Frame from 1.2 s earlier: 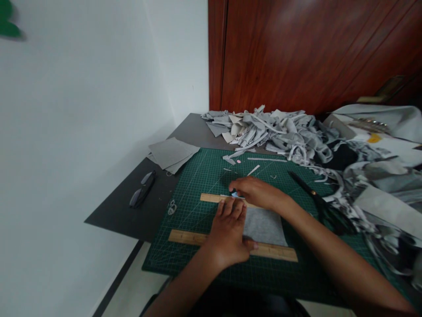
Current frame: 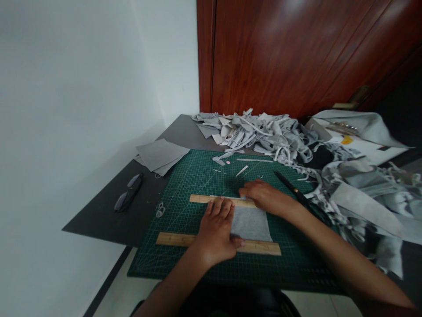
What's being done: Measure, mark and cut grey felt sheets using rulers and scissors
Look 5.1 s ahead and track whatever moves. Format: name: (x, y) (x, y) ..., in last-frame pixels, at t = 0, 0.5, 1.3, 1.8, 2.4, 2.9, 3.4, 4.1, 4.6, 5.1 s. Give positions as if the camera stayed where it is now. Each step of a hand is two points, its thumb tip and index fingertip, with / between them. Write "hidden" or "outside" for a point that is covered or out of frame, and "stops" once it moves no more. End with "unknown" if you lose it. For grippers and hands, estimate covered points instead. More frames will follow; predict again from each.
light blue tailor's chalk: (243, 198) (254, 198) (255, 198) (252, 197) (259, 198) (249, 197) (240, 196) (228, 195) (223, 195) (221, 195)
right hand: (252, 195)/(244, 201) (259, 195)/(252, 199) (259, 197)/(255, 200) (257, 198)/(253, 200) (262, 196)/(258, 200) (254, 198)/(248, 201) (245, 196)/(240, 200) (231, 196)/(226, 198) (228, 198)/(221, 199) (225, 195)/(219, 198)

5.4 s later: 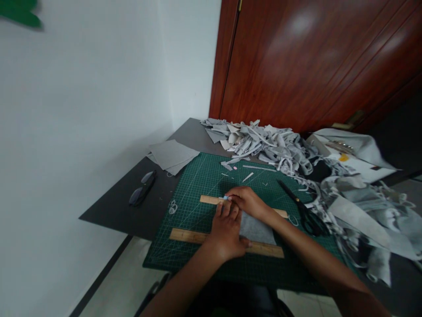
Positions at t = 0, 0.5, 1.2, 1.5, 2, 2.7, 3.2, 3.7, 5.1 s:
light blue tailor's chalk: (226, 198) (227, 198) (228, 198) (235, 198) (234, 199) (220, 196) (222, 196) (237, 199) hidden

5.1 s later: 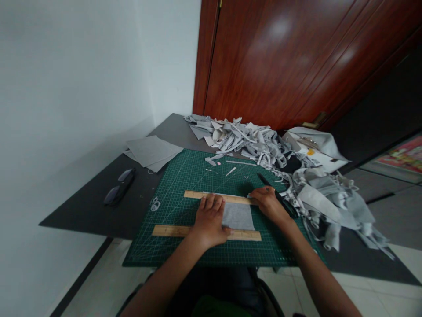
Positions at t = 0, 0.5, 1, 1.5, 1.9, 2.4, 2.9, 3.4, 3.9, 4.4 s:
narrow wooden ruler: (226, 198) (227, 199) (225, 197) (225, 197) (223, 199) (221, 200) (220, 199) (225, 180) (231, 177) (236, 181)
marked grey felt piece: (231, 215) (231, 215) (231, 215) (231, 215) (231, 215) (231, 215) (231, 215) (229, 213) (219, 207) (216, 202)
left hand: (232, 231)/(225, 202) (231, 231)/(225, 202) (228, 228)/(227, 202) (229, 229)/(232, 209) (233, 234)/(238, 217) (230, 241)/(240, 222) (242, 231)/(238, 220) (244, 227)/(234, 205) (234, 216)/(221, 197) (222, 207)/(214, 194)
right hand: (257, 198)/(247, 198) (250, 180)/(244, 181) (246, 195)/(245, 195) (247, 203)/(246, 201) (247, 205)/(246, 203) (247, 204)/(248, 203) (247, 203)/(249, 202) (247, 192)/(247, 190) (245, 189)/(242, 186) (232, 224)/(231, 211)

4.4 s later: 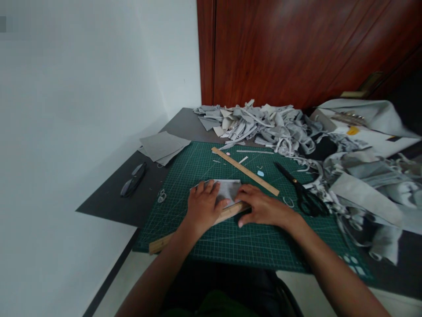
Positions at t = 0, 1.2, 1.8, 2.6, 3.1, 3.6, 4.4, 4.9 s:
wide wooden ruler: (203, 225) (257, 158) (262, 164) stops
marked grey felt piece: (222, 194) (224, 196) (225, 192) (233, 194) (234, 196) (234, 202) (234, 202) (234, 207)
left hand: (228, 199)/(220, 185) (224, 199)/(224, 205) (223, 201)/(224, 203) (232, 204)/(233, 203) (239, 224)/(244, 216) (241, 238)/(242, 225) (239, 244)/(245, 230) (239, 258)/(242, 244)
right hand: (238, 217)/(237, 203) (275, 169)/(275, 171) (233, 207)/(229, 211) (245, 203)/(242, 203) (243, 214)/(241, 205) (249, 230)/(241, 210) (299, 179)/(297, 178) (306, 204)/(305, 193)

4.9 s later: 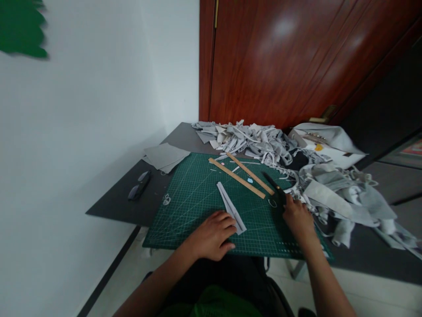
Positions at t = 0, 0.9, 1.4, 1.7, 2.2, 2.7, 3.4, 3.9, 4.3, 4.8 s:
marked grey felt piece: (229, 208) (230, 218) stops
large black scissors: (281, 194) (285, 258) outside outside (271, 315) (266, 311) (266, 316) stops
left hand: (234, 250)/(237, 237) (229, 267)/(234, 247) (229, 265)/(236, 247) (230, 266)/(237, 245) (230, 268)/(235, 251) (231, 265)/(234, 250) (231, 266)/(233, 249) (230, 266)/(234, 249) (230, 269)/(234, 250) (232, 276)/(233, 251)
right hand: (287, 205)/(286, 197) (303, 282)/(275, 255) outside unknown

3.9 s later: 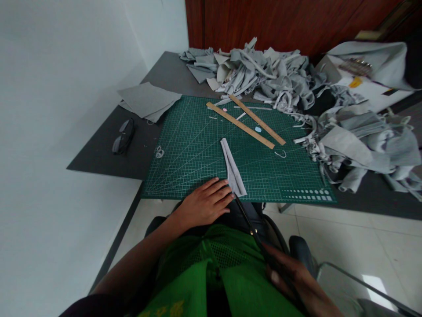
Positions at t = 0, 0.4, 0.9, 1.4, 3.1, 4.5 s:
large black scissors: (262, 245) (261, 245) (260, 245) (259, 240) hidden (257, 232)
left hand: (229, 211)/(233, 197) (230, 213)/(233, 197) (231, 218)/(232, 199) (231, 218)/(232, 199) (232, 223)/(233, 197) (230, 207)/(232, 192)
right hand: (268, 273)/(252, 240) (265, 271)/(250, 241) (264, 273)/(248, 242) (269, 262)/(254, 241) unknown

